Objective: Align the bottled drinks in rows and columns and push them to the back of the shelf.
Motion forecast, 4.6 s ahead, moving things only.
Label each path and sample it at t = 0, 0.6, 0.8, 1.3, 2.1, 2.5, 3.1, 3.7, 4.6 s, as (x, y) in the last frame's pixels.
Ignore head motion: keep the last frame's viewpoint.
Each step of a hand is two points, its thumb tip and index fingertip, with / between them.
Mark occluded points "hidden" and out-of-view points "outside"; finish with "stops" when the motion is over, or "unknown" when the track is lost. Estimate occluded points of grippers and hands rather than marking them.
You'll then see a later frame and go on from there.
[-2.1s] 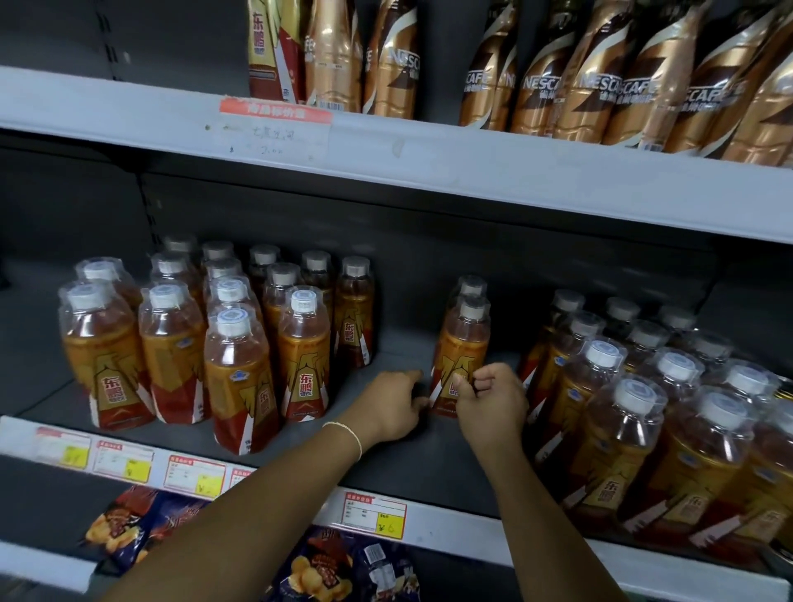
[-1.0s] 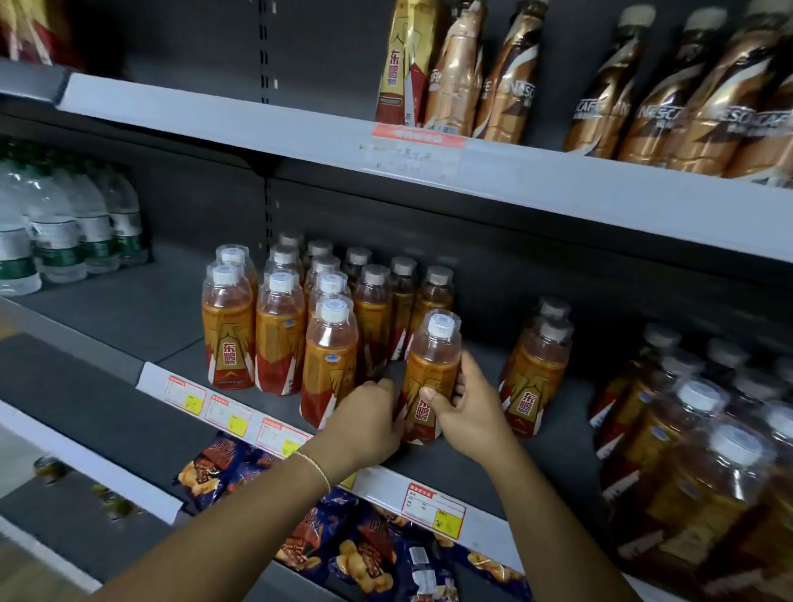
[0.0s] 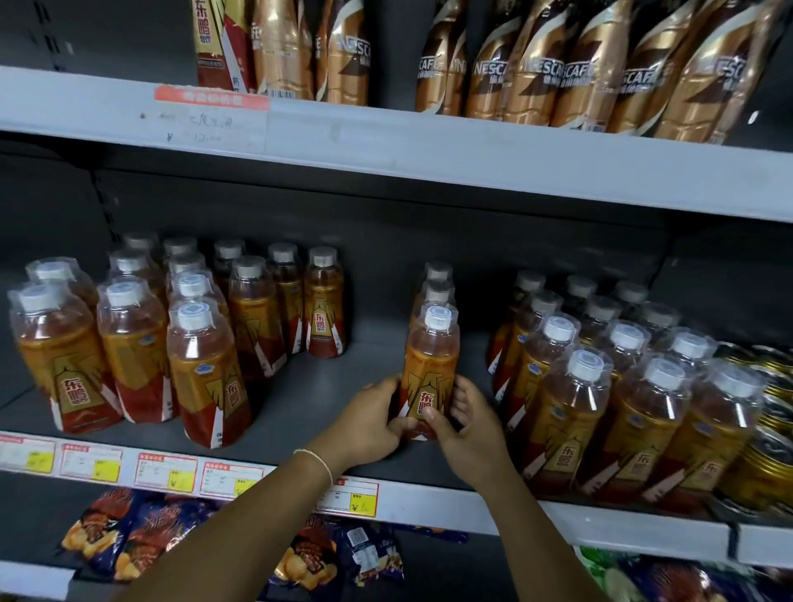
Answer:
amber drink bottle with clear cap: (208, 374) (208, 374) (208, 374) (208, 374) (214, 373) (279, 382) (396, 399) (432, 402) (431, 402)
left hand: (417, 415)/(414, 375) (416, 410)/(407, 366) (417, 409)/(405, 365) (358, 392)/(369, 367) (156, 396)/(175, 386) (235, 395)/(248, 417) (359, 391)/(361, 431) (397, 396)/(396, 429) (392, 363)/(401, 392)
right hand: (424, 412)/(440, 376) (430, 410)/(438, 375) (431, 410)/(444, 374) (410, 411)/(410, 403) (194, 420)/(229, 360) (253, 434)/(304, 379) (377, 454)/(418, 395) (409, 448)/(441, 411) (411, 446)/(450, 405)

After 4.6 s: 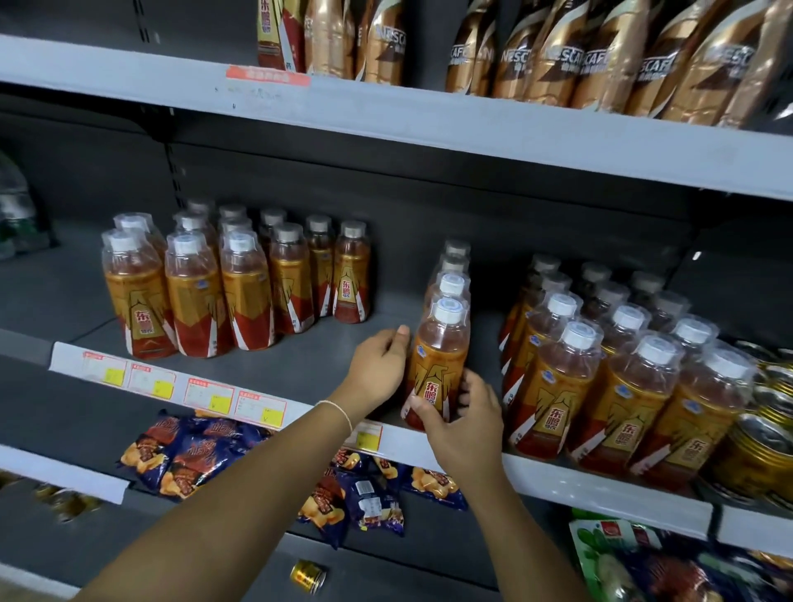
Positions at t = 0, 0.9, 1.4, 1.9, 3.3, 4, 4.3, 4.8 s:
amber drink bottle with clear cap: (454, 254) (454, 254) (453, 256) (452, 254) (484, 259) (492, 262) (487, 268) (487, 268)
amber drink bottle with clear cap: (449, 273) (447, 278) (448, 277) (448, 275) (480, 281) (487, 284) stops
amber drink bottle with clear cap: (445, 297) (438, 305) (442, 303) (442, 300) (475, 310) (489, 314) (488, 308) (486, 307)
amber drink bottle with clear cap: (436, 364) (442, 370) (438, 370) (437, 368) (473, 375) (484, 376) stops
left hand: (403, 325)/(410, 352) (422, 280)/(442, 294) (424, 286)/(457, 305) (420, 286)/(459, 300) (453, 293)/(493, 310) (452, 295)/(471, 316) (451, 316)/(481, 329) (457, 324)/(490, 338)
right hand: (413, 396)/(453, 368) (411, 395)/(446, 379) (412, 403)/(444, 386) (413, 402)/(445, 385) (452, 404)/(486, 389) (461, 413)/(488, 416) (452, 417)/(484, 424) (459, 417)/(488, 423)

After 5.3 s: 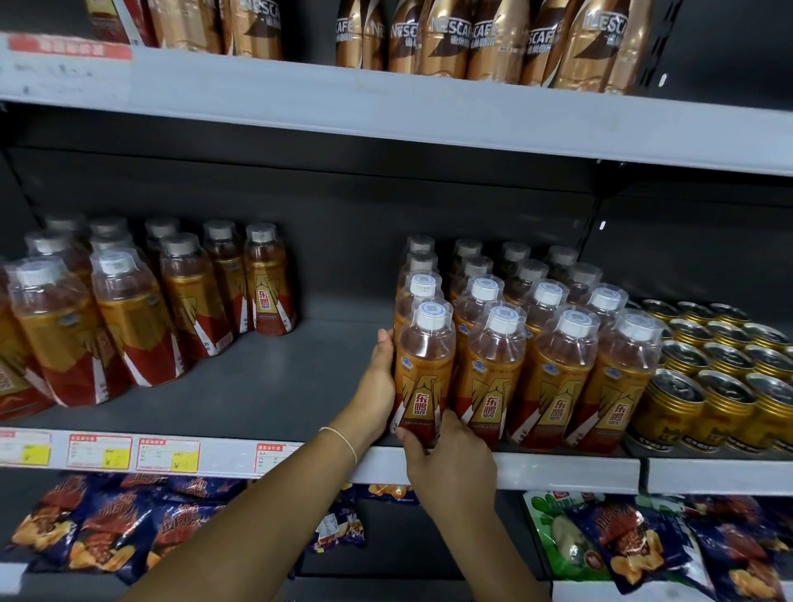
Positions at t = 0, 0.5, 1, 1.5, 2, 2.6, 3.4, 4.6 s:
amber drink bottle with clear cap: (414, 300) (414, 300) (406, 318) stops
amber drink bottle with clear cap: (270, 279) (270, 279) (270, 279) (270, 279) (270, 279) (275, 280) (323, 285) (296, 246)
left hand: (389, 331)/(420, 338) (399, 330)/(400, 319) (393, 336)/(384, 326) (331, 351)/(332, 337) (234, 321)/(241, 290) (246, 332)/(249, 295) (285, 289)/(312, 298) (212, 333)/(229, 315)
right hand: (399, 421)/(431, 412) (399, 420)/(432, 414) (400, 420)/(430, 426) (348, 407)/(369, 455) (267, 335)/(283, 328) (266, 315)/(294, 302) (317, 318)/(342, 306) (272, 306)/(286, 303)

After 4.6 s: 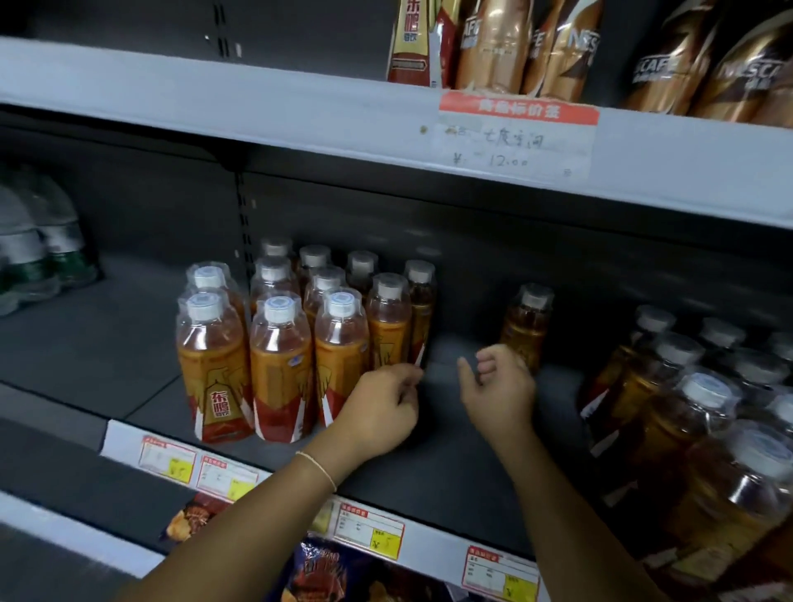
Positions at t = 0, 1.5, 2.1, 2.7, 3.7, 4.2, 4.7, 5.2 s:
amber drink bottle with clear cap: (389, 323) (504, 385) (518, 378) (519, 374) (525, 351) stops
amber drink bottle with clear cap: (342, 351) (342, 351) (342, 351) (342, 351) (342, 351) (359, 371) (452, 409) (519, 414)
left hand: (408, 389)/(423, 369) (490, 437)/(483, 399) (500, 427)/(500, 388) (504, 416)/(495, 380) (352, 407)/(350, 426) (327, 438)/(337, 425) (438, 472)/(442, 413) (511, 480)/(502, 422)
right hand: (462, 363)/(478, 362) (492, 411)/(525, 367) (508, 413)/(534, 388) (517, 417)/(528, 386) (361, 374)/(375, 353) (355, 391)/(372, 347) (461, 434)/(470, 383) (504, 465)/(531, 415)

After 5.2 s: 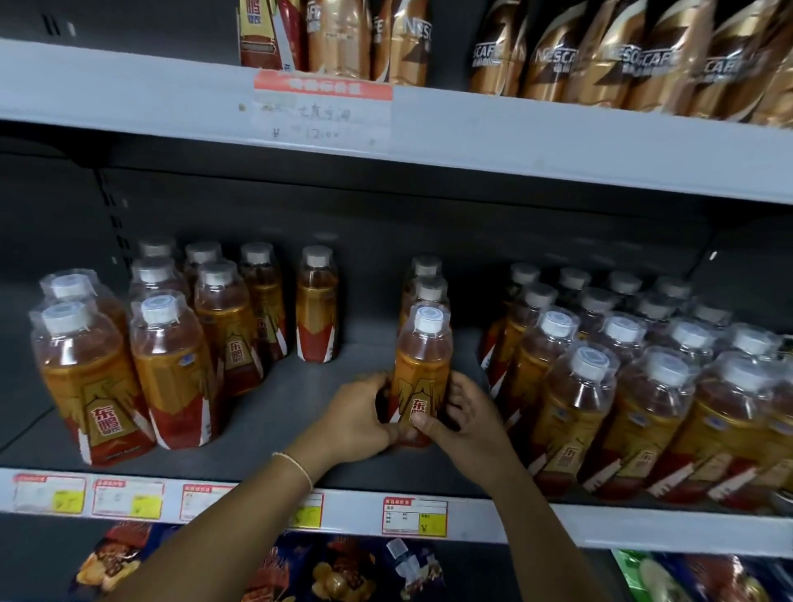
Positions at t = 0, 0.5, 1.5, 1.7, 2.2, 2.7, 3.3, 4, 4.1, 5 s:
amber drink bottle with clear cap: (420, 372) (424, 368) (424, 345) stops
amber drink bottle with clear cap: (316, 304) (316, 304) (316, 304) (316, 304) (318, 308) (312, 368) (372, 410) (431, 415) stops
left hand: (420, 432)/(410, 384) (422, 422)/(400, 371) (337, 377)/(335, 352) (295, 373)/(294, 329) (281, 380)/(289, 334) (312, 420)/(316, 364) (384, 476)/(365, 432) (418, 481)/(415, 432) (418, 480)/(415, 429) (418, 475)/(407, 430)
right hand: (411, 420)/(433, 372) (421, 412)/(436, 373) (359, 388)/(360, 363) (321, 331)/(334, 302) (305, 317)/(321, 307) (320, 394)/(320, 323) (384, 440)/(392, 398) (427, 463)/(443, 409) (426, 464)/(443, 409) (426, 456)/(458, 436)

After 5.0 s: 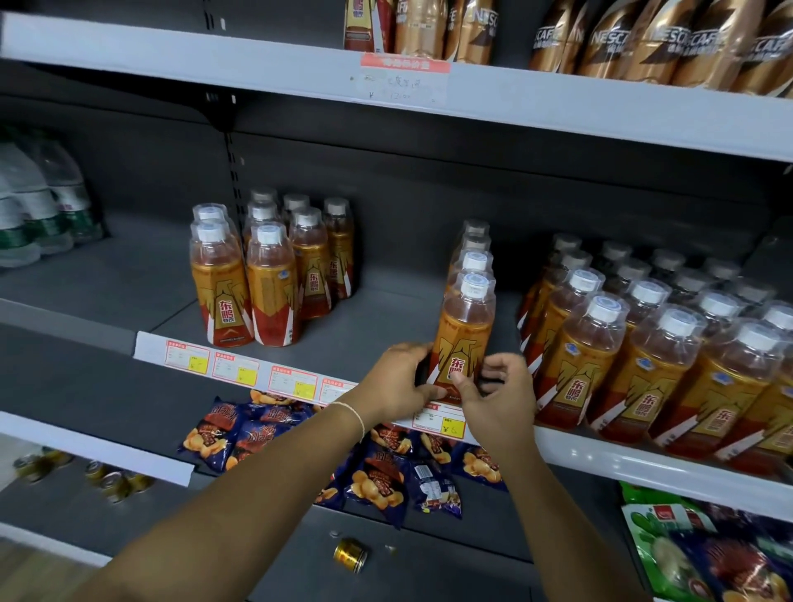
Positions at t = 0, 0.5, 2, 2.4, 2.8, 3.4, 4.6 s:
amber drink bottle with clear cap: (472, 235) (472, 235) (472, 235) (472, 235) (473, 235) (473, 233) (514, 241)
amber drink bottle with clear cap: (470, 251) (470, 251) (468, 254) (469, 255) (469, 255) (469, 255) (511, 263)
amber drink bottle with clear cap: (467, 273) (467, 273) (464, 279) (463, 281) (466, 281) (464, 280) (509, 289)
amber drink bottle with clear cap: (461, 336) (455, 339) (461, 336) (461, 338) (463, 340) (464, 337) (511, 347)
left hand: (446, 389)/(442, 355) (291, 334)/(312, 314) (437, 261)/(460, 278) (448, 263)/(476, 282) (451, 267)/(477, 284) (447, 268)/(476, 284) (490, 278)/(513, 293)
right hand: (454, 374)/(482, 362) (349, 342)/(351, 328) (437, 382)/(458, 406) (440, 385)/(468, 405) (442, 390)/(469, 402) (449, 378)/(469, 400) (488, 399)/(513, 413)

